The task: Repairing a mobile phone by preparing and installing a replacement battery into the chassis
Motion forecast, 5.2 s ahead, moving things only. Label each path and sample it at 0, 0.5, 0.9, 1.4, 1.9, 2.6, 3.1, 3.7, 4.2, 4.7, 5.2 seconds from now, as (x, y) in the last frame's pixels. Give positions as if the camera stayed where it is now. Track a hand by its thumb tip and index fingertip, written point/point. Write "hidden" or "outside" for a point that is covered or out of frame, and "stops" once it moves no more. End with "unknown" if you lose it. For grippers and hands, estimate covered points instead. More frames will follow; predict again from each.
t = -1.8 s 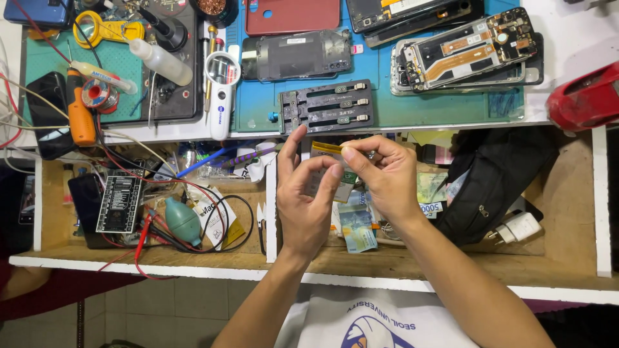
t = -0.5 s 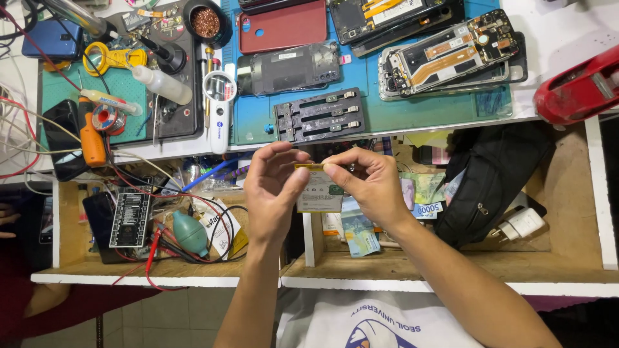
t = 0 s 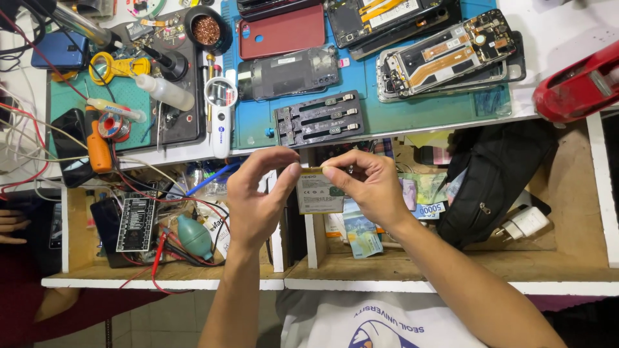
left hand: (297, 165)/(295, 154) (312, 172)/(314, 171) (313, 181)/(313, 174) (314, 174)/(311, 156) (311, 168)/(312, 163) (305, 167)/(306, 170) (314, 166)/(313, 164) (318, 171)/(314, 167) (314, 171)/(318, 173) (317, 177)/(311, 173) (306, 180)/(311, 153)

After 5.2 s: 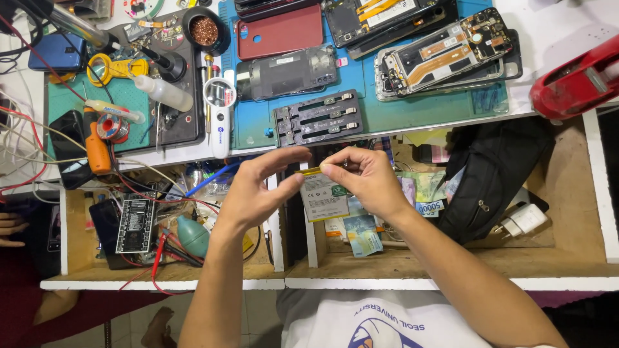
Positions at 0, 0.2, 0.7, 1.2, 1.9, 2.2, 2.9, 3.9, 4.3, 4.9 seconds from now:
left hand: (306, 178)/(310, 151) (316, 175)/(313, 161) (308, 177)/(307, 158) (316, 172)/(317, 170) (317, 175)/(317, 170) (314, 175)/(315, 172) stops
right hand: (322, 168)/(318, 162) (324, 166)/(320, 161) (318, 170)/(315, 163) (320, 170)/(320, 167) (316, 172)/(316, 167) (314, 180)/(315, 166) (328, 179)/(325, 169) (327, 178)/(327, 167) (328, 175)/(328, 168) (325, 172)/(327, 167)

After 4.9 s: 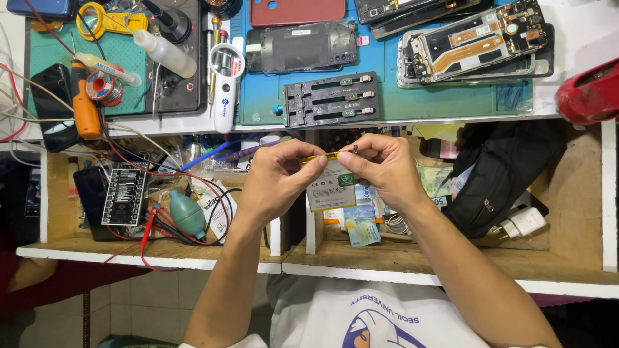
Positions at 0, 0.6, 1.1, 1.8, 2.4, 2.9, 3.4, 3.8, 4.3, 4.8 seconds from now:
silver phone battery with yellow edges: (330, 184) (331, 175) (324, 172) (327, 172) (329, 171) (331, 171) (341, 173) (349, 179) (338, 181) (338, 182)
left hand: (325, 162)/(326, 158) (273, 118)/(268, 74) outside/(616, 67) outside outside/(618, 117) outside/(616, 114) (585, 126)/(579, 123) (354, 166)/(377, 145) (328, 165)/(334, 154) (340, 162)/(338, 154)
right hand: (339, 158)/(340, 153) (343, 150)/(345, 152) (334, 151)/(338, 145) (339, 148)/(341, 147) (340, 145)/(343, 145) (342, 144)/(345, 142) (347, 145)/(352, 147) (352, 145)/(356, 145) (345, 153)/(347, 150) (343, 156)/(345, 152)

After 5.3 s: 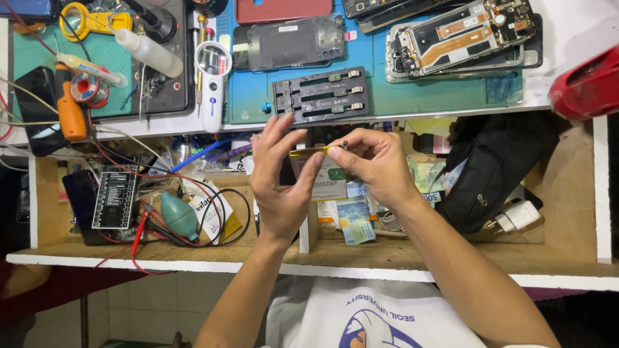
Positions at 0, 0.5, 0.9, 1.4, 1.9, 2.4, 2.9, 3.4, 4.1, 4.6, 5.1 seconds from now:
silver phone battery with yellow edges: (322, 176) (325, 180) (322, 179) (325, 179) (321, 174) (318, 160) (325, 155) (352, 138) (339, 164) stops
black battery activation board with white markings: (115, 199) (115, 199) (115, 199) (115, 199) (115, 199) (115, 199) (115, 199) (115, 199) (115, 199) (113, 201) (15, 235)
left hand: (325, 153)/(305, 130) (323, 157)/(325, 153) (318, 160)/(314, 160) (323, 158)/(321, 156) (315, 152)/(312, 154) (313, 145)/(307, 126) (310, 159)/(287, 110) (195, 193)/(194, 195) (214, 201)/(225, 186) (120, 200)/(102, 211) outside
right hand: (328, 153)/(330, 148) (325, 155)/(325, 149) (322, 158)/(320, 152) (326, 155)/(327, 151) (325, 159)/(321, 132) (320, 154)/(317, 152) (332, 144)/(327, 140) (371, 124)/(351, 104) (369, 118)/(317, 121) (371, 119)/(324, 138) (362, 121)/(319, 147)

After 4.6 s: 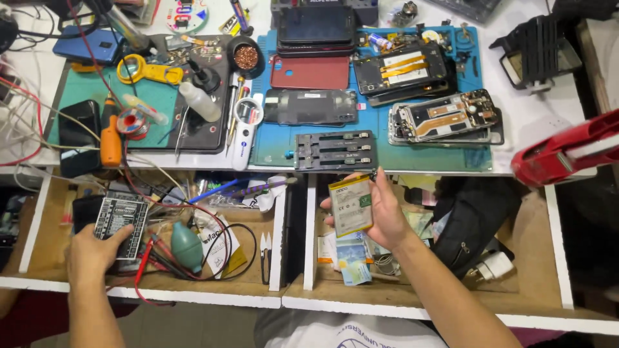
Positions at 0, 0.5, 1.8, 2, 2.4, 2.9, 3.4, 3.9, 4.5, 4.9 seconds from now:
silver phone battery with yellow edges: (351, 205) (350, 205) (340, 217) (338, 217) (335, 217) (331, 216) (331, 207) (325, 198) (322, 193) (322, 191)
black battery activation board with white markings: (120, 226) (19, 252) (306, 174) (306, 174) (307, 167) stops
left hand: (130, 226)/(107, 235) (3, 260)/outside (303, 186)/(294, 173) (304, 190)/(294, 171) (299, 178)/(276, 163) (295, 184)/(274, 160) (295, 190)/(257, 176) (301, 192)/(281, 181) (307, 185)/(288, 182) (309, 183)/(290, 181)
right hand: (379, 170)/(341, 181) (371, 171)/(333, 189) (330, 193)/(334, 212) (330, 195)/(333, 212) (332, 194)/(332, 216) (331, 197)/(323, 207) (330, 197)/(330, 196) (324, 197)/(324, 195) (323, 193)/(322, 186) (323, 193)/(323, 185)

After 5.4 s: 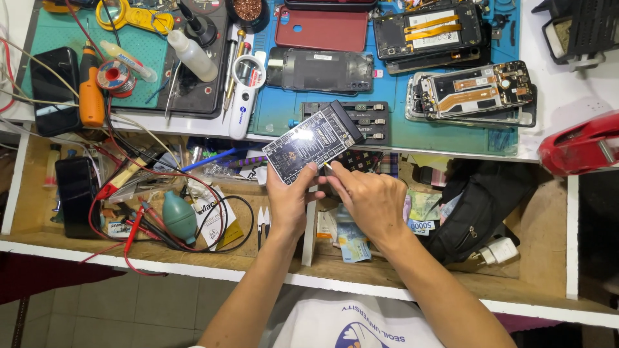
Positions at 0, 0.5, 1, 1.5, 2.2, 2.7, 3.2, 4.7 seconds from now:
left hand: (315, 163)/(293, 156) (307, 162)/(292, 156) (314, 161)/(294, 158) (312, 161)/(292, 160) (301, 164)/(289, 160) (301, 166)/(289, 162) (310, 165)/(288, 160) (309, 167)/(289, 161)
right hand: (332, 176)/(333, 168) (328, 177)/(330, 168) (330, 176)/(332, 169) (330, 178)/(332, 171) (332, 185)/(323, 177) (339, 191)/(325, 179) (336, 187)/(322, 177) (332, 186)/(323, 178)

